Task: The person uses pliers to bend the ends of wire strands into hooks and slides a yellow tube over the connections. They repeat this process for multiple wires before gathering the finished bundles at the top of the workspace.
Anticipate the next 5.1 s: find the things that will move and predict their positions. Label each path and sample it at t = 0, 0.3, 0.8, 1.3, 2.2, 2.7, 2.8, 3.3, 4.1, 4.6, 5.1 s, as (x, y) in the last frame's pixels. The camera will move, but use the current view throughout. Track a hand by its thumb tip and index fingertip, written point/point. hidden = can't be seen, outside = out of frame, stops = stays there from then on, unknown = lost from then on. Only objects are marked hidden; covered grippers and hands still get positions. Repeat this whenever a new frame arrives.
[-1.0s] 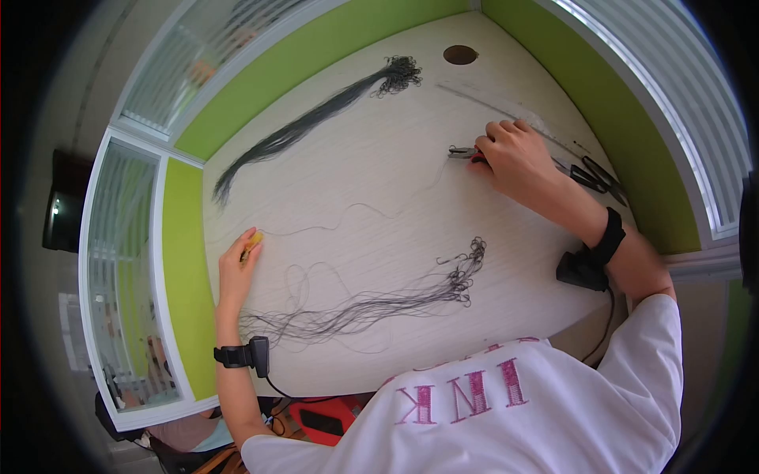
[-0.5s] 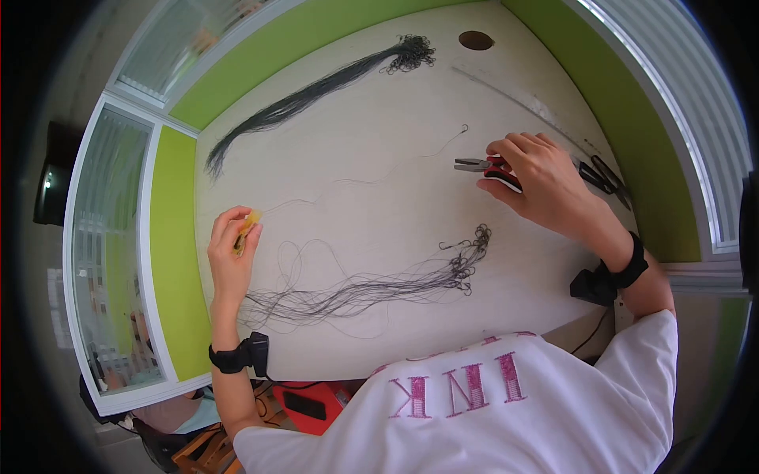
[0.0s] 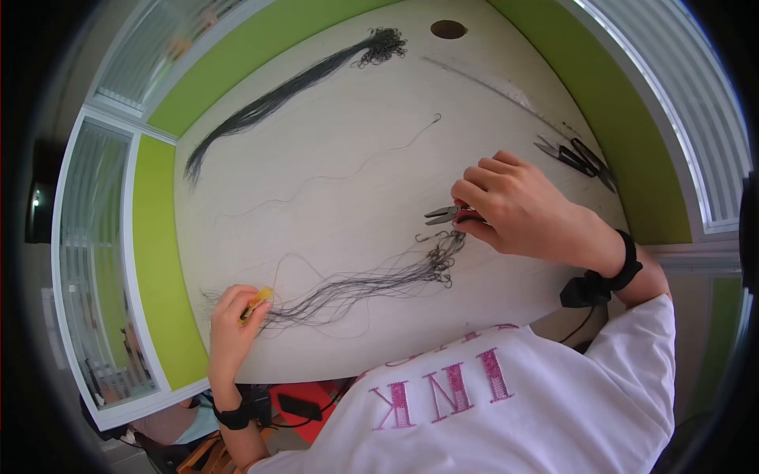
red-handled pliers: (457, 214) (436, 229) (440, 187) (438, 203) (432, 215) (441, 220) (440, 224) (438, 226) (440, 222) (405, 222) (404, 194)
yellow tube: (257, 302) (264, 290) (346, 208) (449, 261) (357, 226) (354, 229) (358, 234) (359, 239) (372, 240) (365, 229) (378, 235)
single wire strand with hook: hidden hidden (409, 198) (406, 212) (393, 223) (384, 224) (386, 224) (388, 233) (398, 233) (365, 237) (365, 214)
left hand: (271, 310)/(259, 304) (275, 291)/(260, 282) (368, 212)/(359, 205) (427, 262)/(436, 250) (386, 235)/(390, 225) (374, 235)/(383, 231) (378, 240)/(383, 235) (381, 240)/(382, 242) (389, 244)/(386, 240) (371, 244)/(358, 224) (379, 250)/(368, 233)
right hand: (465, 223)/(473, 204) (456, 225)/(457, 217) (443, 198)/(445, 183) (440, 214)/(445, 200) (429, 230)/(436, 205) (438, 234)/(434, 210) (443, 234)/(434, 212) (445, 235)/(443, 214) (452, 224)/(449, 208) (416, 215)/(413, 202) (417, 194)/(412, 180)

